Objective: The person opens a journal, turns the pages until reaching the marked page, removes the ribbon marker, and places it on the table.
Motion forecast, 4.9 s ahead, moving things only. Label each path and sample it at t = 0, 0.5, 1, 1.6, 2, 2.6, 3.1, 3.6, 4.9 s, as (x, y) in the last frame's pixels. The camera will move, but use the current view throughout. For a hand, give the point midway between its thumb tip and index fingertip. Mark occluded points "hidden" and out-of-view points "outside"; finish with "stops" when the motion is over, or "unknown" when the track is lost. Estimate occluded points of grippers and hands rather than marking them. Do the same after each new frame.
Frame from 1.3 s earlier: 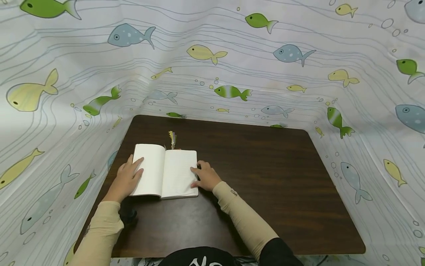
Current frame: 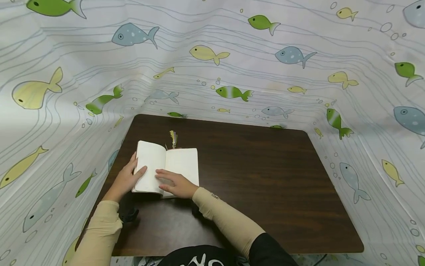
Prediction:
right hand: (153, 182) (184, 179) (186, 181) (188, 175) (181, 168) (151, 183) (164, 182) (188, 179) (167, 170)

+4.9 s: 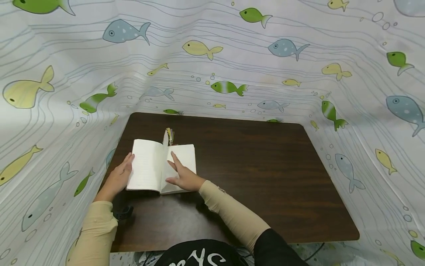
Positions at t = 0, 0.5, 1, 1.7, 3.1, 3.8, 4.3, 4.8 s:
right hand: (163, 167) (154, 183) (182, 177) (185, 174) (150, 187) (186, 176) (187, 172) (178, 163)

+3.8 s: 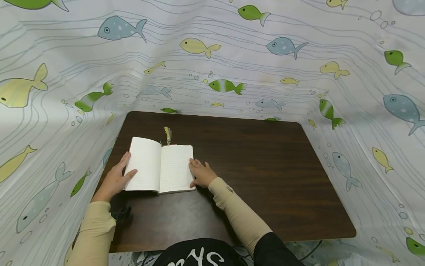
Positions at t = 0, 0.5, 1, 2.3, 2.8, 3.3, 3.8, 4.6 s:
right hand: (184, 176) (185, 171) (176, 163) (177, 177) (182, 175) (182, 169) (163, 168) (160, 185)

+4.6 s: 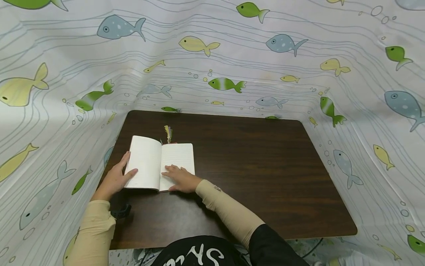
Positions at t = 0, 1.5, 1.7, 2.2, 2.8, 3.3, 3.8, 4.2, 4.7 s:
right hand: (160, 183) (178, 162) (169, 161) (152, 184) (176, 176) (181, 173) (175, 163) (147, 178) (160, 180)

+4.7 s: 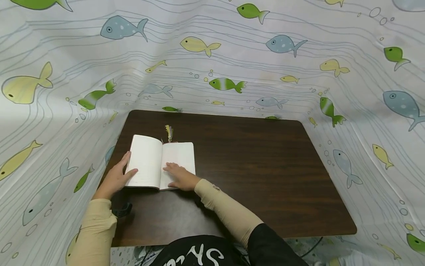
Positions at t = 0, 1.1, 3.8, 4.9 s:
right hand: (161, 178) (178, 164) (267, 147) (184, 168)

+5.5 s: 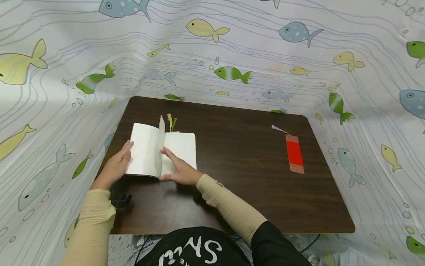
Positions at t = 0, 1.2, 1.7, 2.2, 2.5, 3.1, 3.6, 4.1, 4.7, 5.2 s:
left hand: (126, 146) (128, 147) (127, 148) (128, 147) (123, 144) (126, 149) (128, 150) (127, 150) (119, 146) (129, 154)
right hand: (156, 162) (184, 162) (182, 155) (157, 159) (147, 173) (175, 166) (183, 161) (177, 153) (143, 172) (171, 165)

